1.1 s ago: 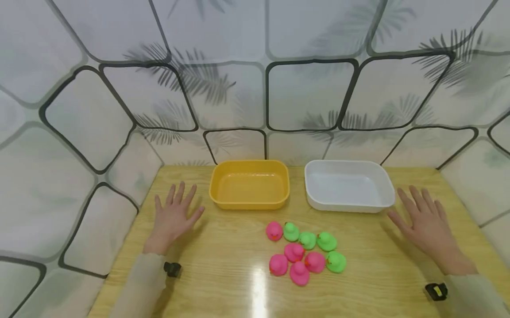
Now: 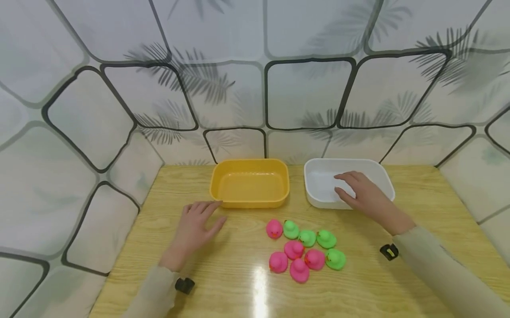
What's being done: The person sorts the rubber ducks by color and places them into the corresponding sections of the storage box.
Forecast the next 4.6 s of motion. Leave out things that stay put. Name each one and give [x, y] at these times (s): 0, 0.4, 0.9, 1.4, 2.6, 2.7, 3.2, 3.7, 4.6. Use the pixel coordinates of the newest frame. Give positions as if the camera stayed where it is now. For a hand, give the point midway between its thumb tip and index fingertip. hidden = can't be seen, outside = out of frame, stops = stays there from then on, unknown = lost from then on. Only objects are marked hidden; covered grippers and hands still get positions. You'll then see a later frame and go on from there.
pink rubber duck: [274, 229] [274, 229] [274, 229] [275, 230] [272, 230] [270, 231] [262, 216] [254, 199] [244, 185]
left hand: [224, 211] [245, 221] [264, 228] [277, 230] [275, 230] [274, 230] [263, 216] [256, 199] [247, 186]
right hand: [335, 185] [317, 183] [299, 183] [289, 184] stops

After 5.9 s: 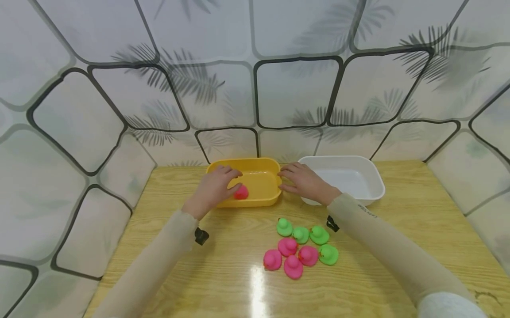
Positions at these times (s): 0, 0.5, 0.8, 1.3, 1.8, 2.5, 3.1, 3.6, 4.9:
left hand: [241, 181] [250, 195] [254, 206] [259, 222] [265, 240] [267, 259] [267, 262] stops

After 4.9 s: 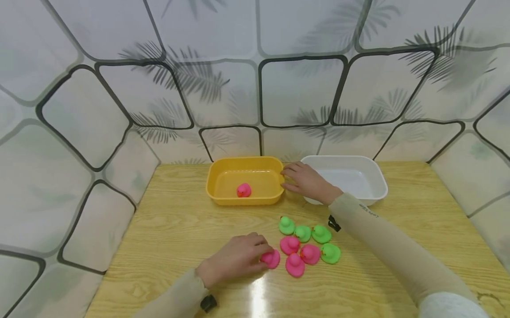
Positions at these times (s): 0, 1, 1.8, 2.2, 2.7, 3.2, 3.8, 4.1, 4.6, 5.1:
pink rubber duck: [271, 259] [259, 235] [245, 200] [238, 188] [229, 174] [223, 167] [222, 192] stops
left hand: [271, 261] [258, 234] [242, 202] [237, 191] [229, 175] [222, 169] [224, 169] [225, 173] [229, 181] [237, 192]

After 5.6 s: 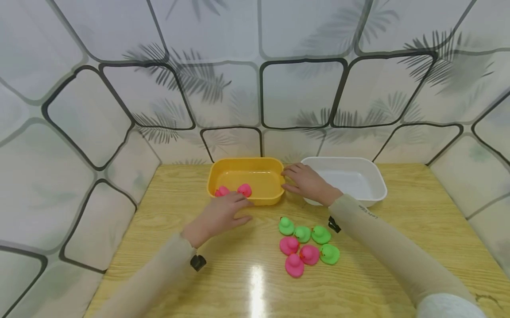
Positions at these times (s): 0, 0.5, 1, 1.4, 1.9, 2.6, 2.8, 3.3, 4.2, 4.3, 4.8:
pink rubber duck: [294, 265] [294, 265] [294, 265] [294, 265] [294, 265] [296, 266] [295, 267] [285, 265] [267, 236] [266, 232] [263, 216]
left hand: [253, 213] [269, 234] [282, 252] [288, 259] [293, 263] [295, 262] [293, 262] [284, 260] [266, 232] [265, 229] [262, 213]

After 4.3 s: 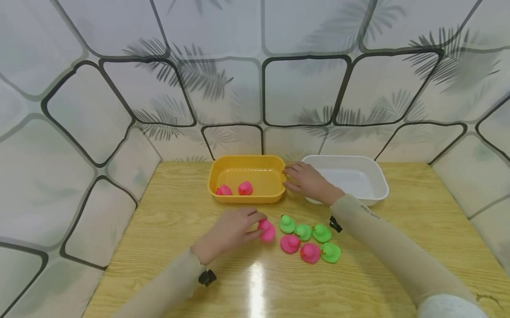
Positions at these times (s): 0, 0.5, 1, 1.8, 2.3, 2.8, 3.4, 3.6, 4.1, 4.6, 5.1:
pink rubber duck: [267, 231] [264, 214] [263, 197] [255, 178] [252, 163] [266, 180] stops
left hand: [266, 227] [263, 211] [261, 195] [253, 175] [251, 162] [248, 167] [251, 180] [255, 186] [266, 204] [277, 221] [289, 238]

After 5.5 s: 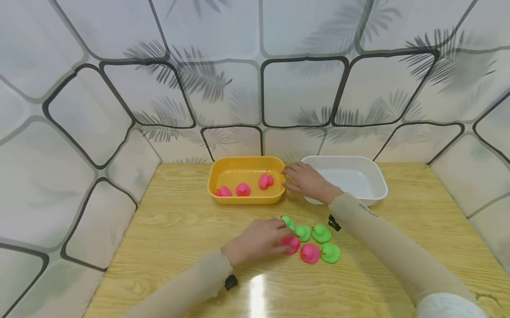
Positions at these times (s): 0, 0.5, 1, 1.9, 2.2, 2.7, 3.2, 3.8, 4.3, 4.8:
pink rubber duck: [291, 244] [291, 244] [291, 245] [289, 246] [284, 245] [270, 235] [261, 218] [255, 201] [249, 184] [247, 172]
left hand: [293, 244] [295, 246] [295, 246] [293, 245] [288, 244] [274, 233] [264, 219] [257, 201] [253, 184] [249, 172]

